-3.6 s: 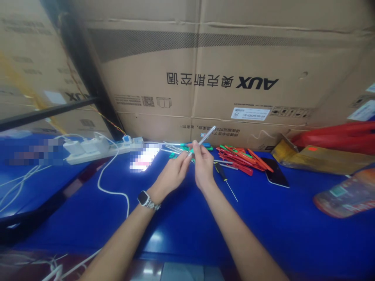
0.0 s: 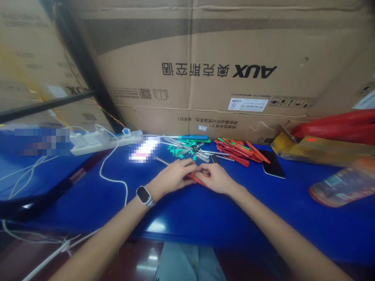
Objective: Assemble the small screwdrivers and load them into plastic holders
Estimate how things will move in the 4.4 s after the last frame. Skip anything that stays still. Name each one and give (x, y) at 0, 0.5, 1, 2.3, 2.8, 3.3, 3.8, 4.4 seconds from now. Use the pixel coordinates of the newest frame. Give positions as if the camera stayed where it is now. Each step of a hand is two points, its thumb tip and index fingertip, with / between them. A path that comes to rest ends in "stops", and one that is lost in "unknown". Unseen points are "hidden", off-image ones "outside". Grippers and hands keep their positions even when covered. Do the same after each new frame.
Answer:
orange-handled tool with long metal tube: (192, 177) (189, 171) (183, 170) (177, 171) (177, 171) (177, 171) (185, 169) (186, 169)
black and yellow screwdriver: (214, 158) (219, 164) (203, 142) (202, 145) (200, 144) (199, 145) (201, 145) (196, 146)
left hand: (196, 181)/(200, 173) (199, 175)/(194, 166) (194, 176)/(191, 170) (190, 160)/(190, 162) (189, 160)/(188, 164) (189, 162)/(189, 165) (197, 178)/(193, 169) (196, 174)/(192, 170)
right hand: (195, 173)/(197, 177) (216, 166)/(221, 165) (200, 141)/(209, 143) (202, 142)/(205, 146) (199, 144)/(203, 147) (198, 145)/(202, 148) (198, 148)/(203, 147) (195, 151)/(200, 151)

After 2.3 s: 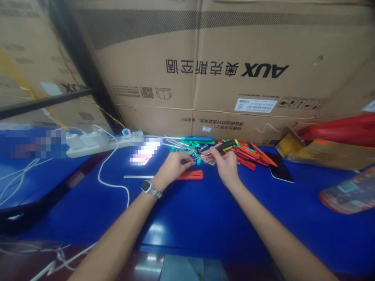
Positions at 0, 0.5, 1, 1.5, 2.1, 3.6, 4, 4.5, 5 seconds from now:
orange-handled tool with long metal tube: (182, 176) (182, 176) (182, 176) (192, 174) (192, 173) (196, 175) (194, 172) stops
black and yellow screwdriver: (217, 151) (215, 150) (214, 151) (216, 151) (210, 152) (217, 148) (216, 150) (209, 154) (207, 154)
left hand: (195, 163)/(195, 166) (195, 163)/(193, 167) (195, 165)/(194, 169) (203, 182)/(198, 173) (202, 179)/(197, 174) (200, 170)/(197, 172) (203, 176)/(199, 170) (201, 178)/(197, 173) (201, 178)/(197, 173)
right hand: (210, 145)/(212, 149) (208, 148)/(210, 151) (205, 149)/(209, 152) (206, 151)/(210, 150) (202, 154)/(207, 155) (208, 149)/(212, 150) (205, 151)/(210, 151) (201, 154)/(206, 154) (200, 155)/(203, 154)

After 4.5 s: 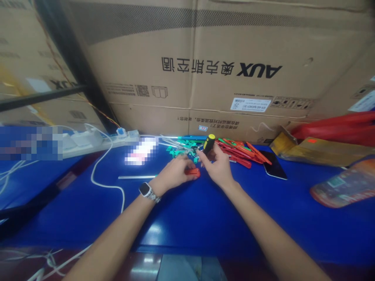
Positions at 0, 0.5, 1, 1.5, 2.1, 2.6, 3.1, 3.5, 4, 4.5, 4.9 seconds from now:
orange-handled tool with long metal tube: (188, 172) (188, 172) (174, 172) (171, 172) (171, 172) (171, 172) (171, 172) (171, 173) (185, 173) stops
left hand: (198, 177)/(193, 172) (198, 176)/(193, 172) (202, 165)/(197, 161) (202, 162)/(202, 165) (204, 160)/(200, 160) (201, 162)/(204, 163) (201, 160)/(197, 160) (203, 165)/(198, 160) (197, 178)/(192, 174) stops
right hand: (198, 153)/(203, 153) (196, 153)/(199, 152) (195, 151)/(201, 153) (197, 149)/(199, 148) (197, 151)/(207, 155) (200, 154)/(197, 152) (195, 150)/(201, 150) (200, 153)/(200, 150) (195, 153)/(201, 148) (193, 154)/(205, 155) (196, 150)/(202, 142)

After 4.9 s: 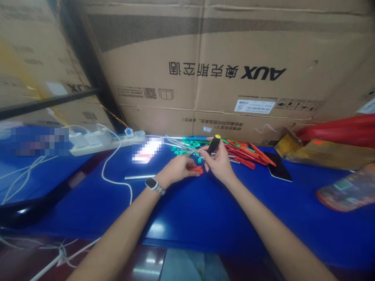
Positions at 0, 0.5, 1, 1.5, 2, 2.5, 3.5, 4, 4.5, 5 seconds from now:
orange-handled tool with long metal tube: (190, 171) (190, 171) (190, 169) (190, 169) (190, 169) (190, 170) (200, 167) (194, 135) (192, 134) (195, 135)
black and yellow screwdriver: (210, 152) (207, 151) (204, 150) (204, 146) (203, 149) (204, 150) (216, 181) stops
left hand: (201, 175)/(196, 172) (200, 176)/(195, 171) (199, 175)/(194, 171) (199, 175)/(195, 171) (200, 174)/(194, 173) (200, 174)/(193, 172) (201, 170)/(203, 166) (188, 137)/(191, 134) (184, 136)/(186, 134) (190, 138)/(190, 138)
right hand: (201, 150)/(207, 142) (201, 153)/(206, 152) (201, 152)/(200, 154) (202, 148)/(200, 147) (193, 150)/(203, 149) (197, 151)/(204, 153) (216, 171)/(212, 162) (211, 142)/(208, 135) (209, 137)/(207, 131) (215, 144)/(211, 136)

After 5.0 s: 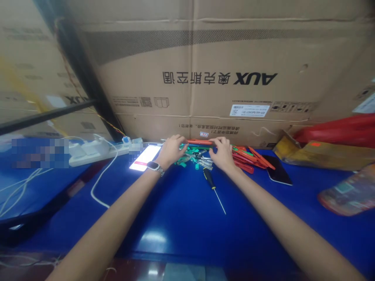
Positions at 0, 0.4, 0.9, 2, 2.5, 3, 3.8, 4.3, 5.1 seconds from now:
red plastic handle shell: hidden hidden hidden (235, 160) (233, 155) (229, 155) (190, 175) (185, 181) (184, 179)
left hand: (186, 144)/(186, 144) (216, 157)/(215, 157) (226, 153)/(227, 153) (222, 151)/(225, 145) (218, 149)/(220, 145) (216, 153)/(217, 155) (190, 184)/(189, 174) (182, 188)/(183, 177) (178, 164)/(179, 165)
right hand: (212, 149)/(208, 142) (238, 168)/(232, 163) (245, 160)/(243, 153) (242, 155)/(242, 159) (243, 153)/(242, 157) (240, 157)/(240, 160) (203, 174)/(203, 174) (203, 175)/(203, 176) (198, 156)/(198, 159)

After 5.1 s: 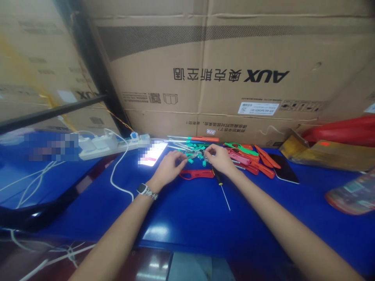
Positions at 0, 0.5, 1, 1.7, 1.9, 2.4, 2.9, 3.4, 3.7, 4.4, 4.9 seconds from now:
small clear cartridge with thin wire: hidden hidden hidden (208, 162) (208, 165) (209, 167) (205, 175) (201, 178) (200, 175) (203, 164) (207, 177)
left hand: (186, 160)/(187, 161) (192, 149)/(195, 144) (194, 146)/(199, 142) (191, 154)/(187, 160) (190, 157)/(187, 163) (187, 156)/(191, 157) (190, 154)/(190, 163) (191, 155)/(190, 163) (192, 153)/(188, 164) (193, 158)/(188, 169) (191, 158)/(186, 168)
right hand: (205, 153)/(205, 155) (204, 140)/(205, 143) (208, 158)/(209, 149) (205, 164)/(200, 161) (203, 167)/(204, 164) (203, 165)/(203, 165) (202, 166)/(200, 164) (202, 157)/(202, 163) (194, 171)/(195, 174) (199, 162)/(198, 161) (203, 160)/(200, 160)

